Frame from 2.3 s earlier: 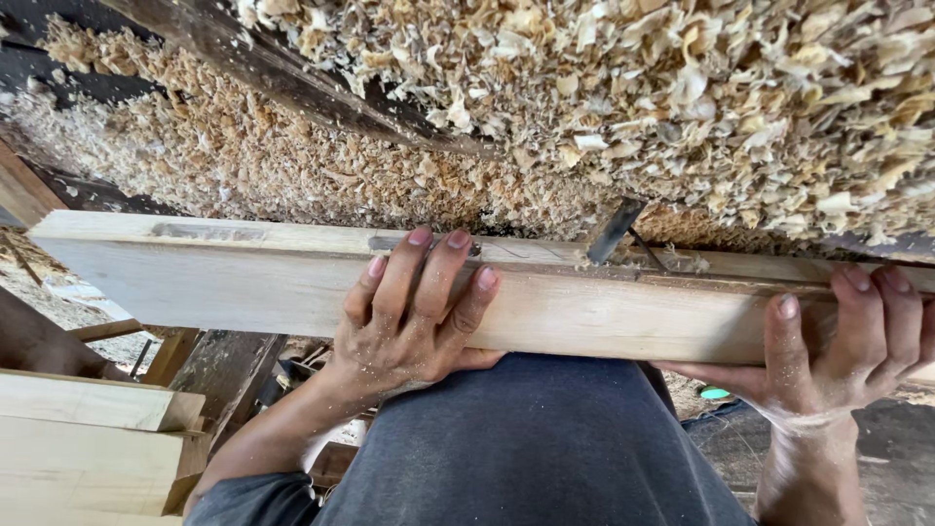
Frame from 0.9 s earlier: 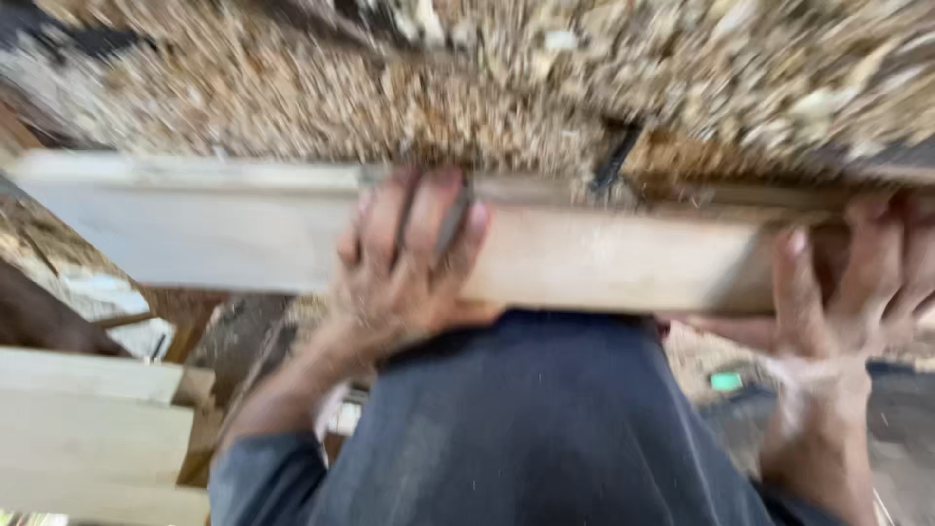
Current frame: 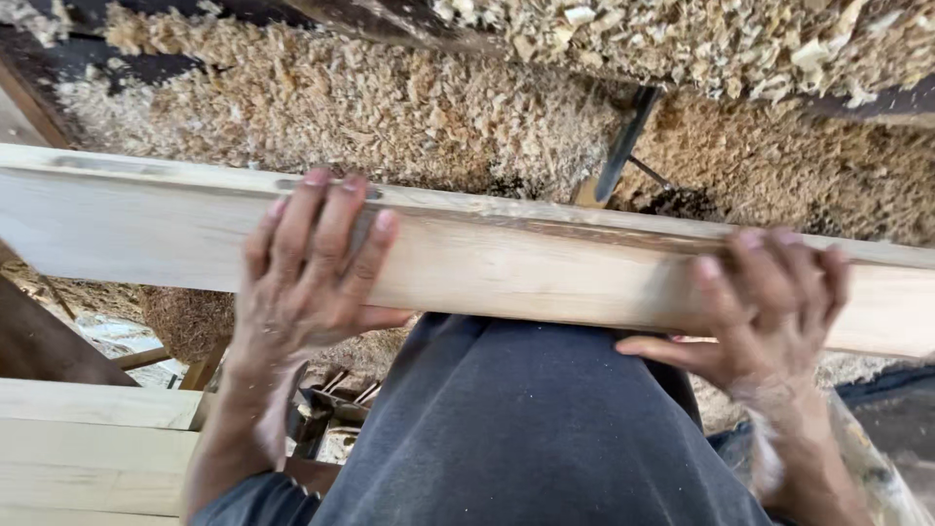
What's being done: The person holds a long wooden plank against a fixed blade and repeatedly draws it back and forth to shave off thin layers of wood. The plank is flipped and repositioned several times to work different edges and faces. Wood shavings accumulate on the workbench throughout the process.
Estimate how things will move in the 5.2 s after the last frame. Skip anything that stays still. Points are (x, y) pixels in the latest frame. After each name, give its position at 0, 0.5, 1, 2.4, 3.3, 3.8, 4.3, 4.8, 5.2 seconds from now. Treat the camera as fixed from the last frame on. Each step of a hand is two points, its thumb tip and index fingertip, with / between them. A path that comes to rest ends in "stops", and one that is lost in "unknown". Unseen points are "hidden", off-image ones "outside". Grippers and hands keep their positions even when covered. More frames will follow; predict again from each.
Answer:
long pale wooden plank: (460, 260) (423, 244) (421, 237) (421, 221) (409, 234) (425, 227) (427, 223) (407, 234) (420, 230)
left hand: (414, 316)/(380, 215) (441, 330)/(387, 216) (461, 299)/(417, 197) (458, 278)/(425, 171) (458, 294)/(427, 193) (447, 266)/(434, 191) (458, 284)/(431, 188) (477, 289)/(443, 171) (450, 274)/(439, 200)
right hand: (634, 343)/(720, 254) (590, 346)/(656, 264) (636, 330)/(717, 244) (646, 307)/(738, 214) (640, 309)/(728, 225) (643, 314)/(735, 224) (653, 303)/(745, 210) (627, 302)/(722, 211) (648, 316)/(741, 233)

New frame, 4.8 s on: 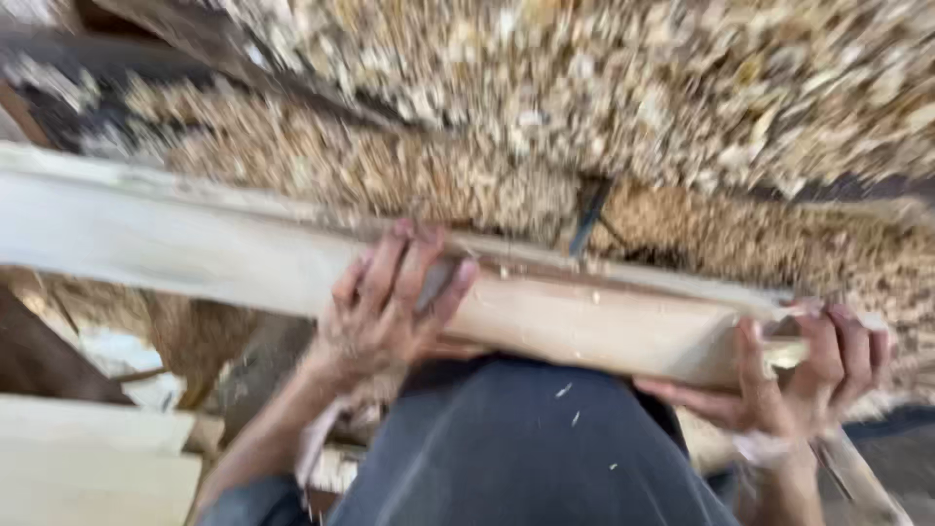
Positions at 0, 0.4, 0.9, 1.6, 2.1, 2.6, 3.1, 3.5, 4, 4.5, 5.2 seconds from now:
long pale wooden plank: (431, 288) (441, 281) (451, 280) (440, 288) (449, 279) (445, 294) (452, 293) (450, 287) (438, 294) (444, 292) (444, 289)
left hand: (494, 345)/(474, 237) (468, 327)/(466, 260) (463, 298)/(467, 255) (490, 354)/(476, 260) (485, 340)/(477, 252) (492, 353)/(471, 251) (492, 362)/(473, 267) (477, 311)/(478, 254) (483, 342)/(461, 241) (490, 350)/(458, 254) (477, 316)/(473, 250)
right hand: (635, 366)/(733, 294) (653, 378)/(749, 312) (662, 377)/(755, 303) (651, 380)/(745, 320) (663, 379)/(758, 308) (684, 386)/(769, 309) (663, 393)/(760, 330) (677, 386)/(770, 318) (678, 384)/(765, 308) (656, 382)/(755, 325) (682, 386)/(768, 324)

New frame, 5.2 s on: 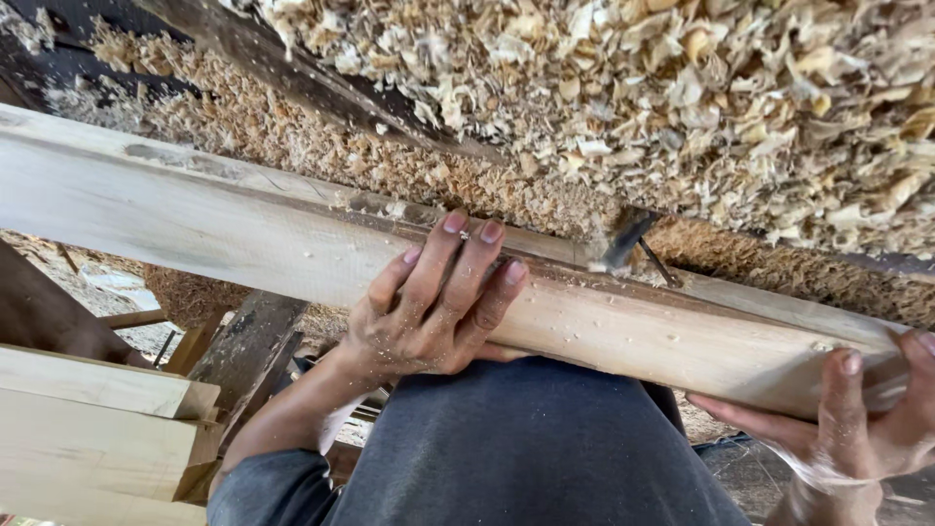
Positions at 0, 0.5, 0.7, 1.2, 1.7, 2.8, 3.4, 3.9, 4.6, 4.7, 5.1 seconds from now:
long pale wooden plank: (475, 288) (492, 332) (475, 351) (489, 301) (489, 294) (494, 298) (492, 300) (494, 305) (473, 272) (473, 309) (472, 284)
left hand: (515, 327)/(518, 256) (536, 377)/(513, 278) (554, 422)/(525, 288) (528, 363)/(520, 269) (527, 361)/(523, 269) (529, 370)/(521, 268) (529, 368)/(521, 263) (518, 377)/(505, 271) (511, 388)/(494, 265) (524, 378)/(501, 251) (506, 366)/(478, 247)
right hand: (722, 403)/(840, 357) (756, 419)/(869, 380) (706, 429)/(841, 378) (742, 408)/(859, 371) (740, 417)/(866, 369) (745, 394)/(860, 348) (751, 410)/(874, 358) (744, 433)/(861, 372) (710, 434)/(832, 379) (715, 413)/(844, 357) (721, 405)/(826, 348)

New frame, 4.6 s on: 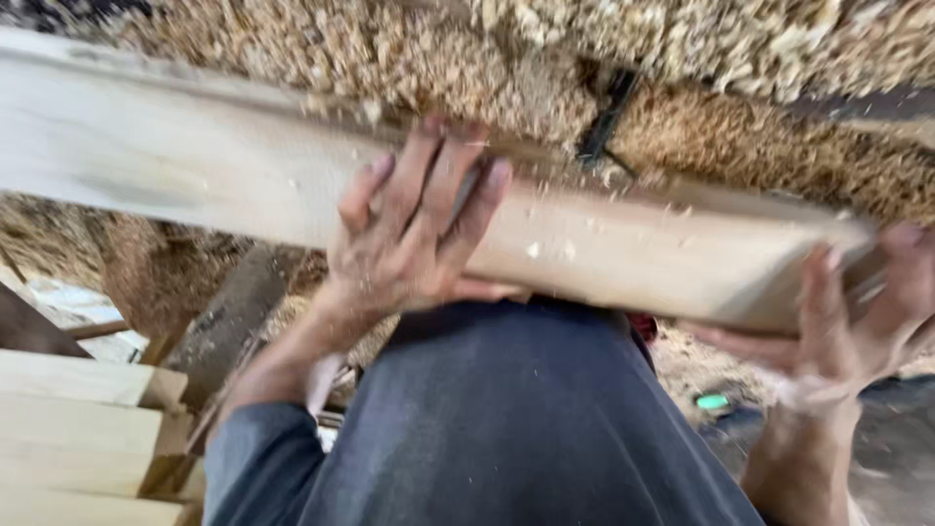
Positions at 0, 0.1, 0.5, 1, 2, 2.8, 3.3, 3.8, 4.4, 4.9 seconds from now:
long pale wooden plank: (467, 215) (469, 249) (467, 224) (464, 226) (445, 232) (462, 204) (445, 230) (476, 221) (465, 243) (457, 246)
left hand: (509, 318)/(488, 189) (521, 306)/(493, 175) (503, 296)/(471, 176) (494, 287)/(469, 165) (511, 280)/(490, 141) (489, 278)/(469, 142) (472, 308)/(473, 190) (521, 294)/(520, 175) (490, 316)/(479, 197) (489, 344)/(497, 236)
right hand: (701, 363)/(806, 287) (704, 342)/(813, 263) (708, 332)/(797, 259) (676, 324)/(786, 250) (658, 319)/(765, 232) (665, 312)/(783, 225) (668, 349)/(800, 305) (700, 324)/(813, 266) (687, 347)/(771, 282) (715, 345)/(816, 291)

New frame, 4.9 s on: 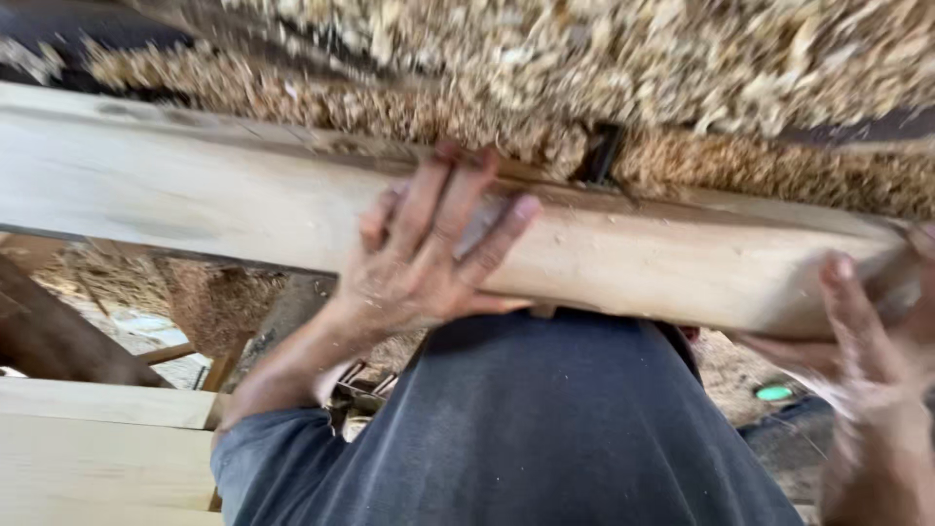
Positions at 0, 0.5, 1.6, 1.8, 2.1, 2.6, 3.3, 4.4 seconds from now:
long pale wooden plank: (467, 234) (451, 219) (449, 219) (452, 248) (412, 217) (382, 217) (382, 204) (372, 214)
left hand: (498, 327)/(500, 218) (496, 301)/(493, 188) (478, 308)/(474, 188) (456, 319)/(444, 203) (486, 341)/(454, 231) (521, 296)/(488, 199) (517, 290)/(494, 188) (524, 309)/(500, 199)
right hand: (728, 333)/(823, 270) (648, 340)/(716, 274) (667, 342)/(761, 268) (682, 359)/(782, 290) (736, 331)/(838, 264) (681, 276)/(755, 231) (670, 260)/(749, 212) (679, 246)/(763, 198)

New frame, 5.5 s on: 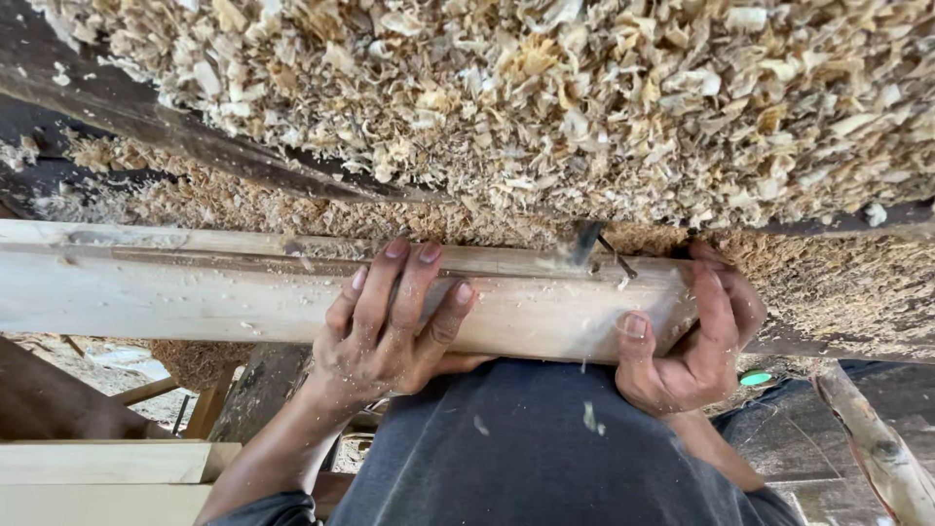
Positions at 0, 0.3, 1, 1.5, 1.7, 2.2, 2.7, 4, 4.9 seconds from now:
long pale wooden plank: (321, 289) (318, 293) (335, 306) (336, 302) (332, 300) (334, 353) (340, 310) (337, 316) (343, 333)
left hand: (487, 360)/(466, 278) (485, 365)/(466, 277) (496, 376)/(483, 293) (495, 373)/(478, 290) (495, 373)/(479, 292) (503, 407)/(478, 310) (495, 377)/(488, 299) (499, 387)/(495, 305) (500, 395)/(488, 304)
right hand: (636, 315)/(707, 269) (637, 312)/(709, 271) (642, 330)/(710, 286) (648, 331)/(713, 284) (649, 333)/(718, 284) (643, 352)/(706, 312) (654, 337)/(724, 297) (663, 339)/(731, 297) (666, 345)/(733, 296)

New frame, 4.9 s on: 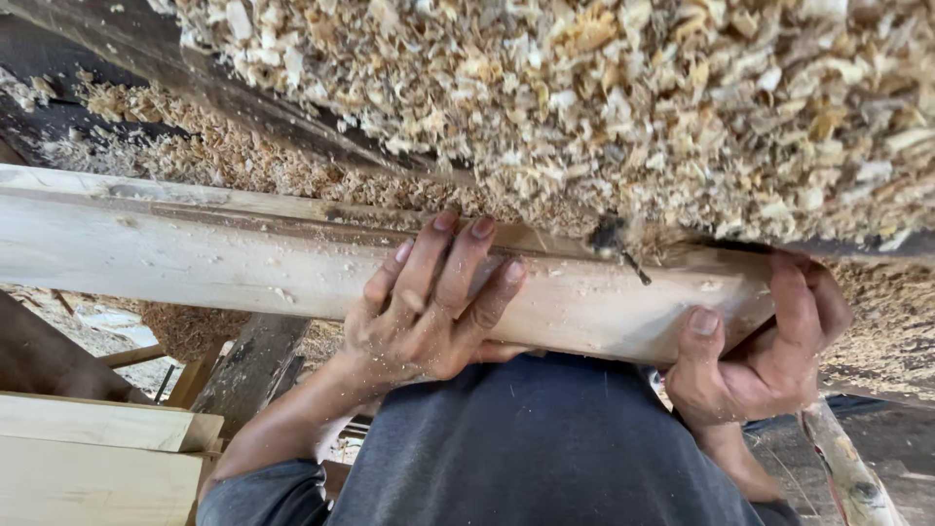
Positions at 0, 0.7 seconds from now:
long pale wooden plank: (358, 267) (365, 243)
right hand: (703, 299)/(781, 249) (720, 307)/(801, 267)

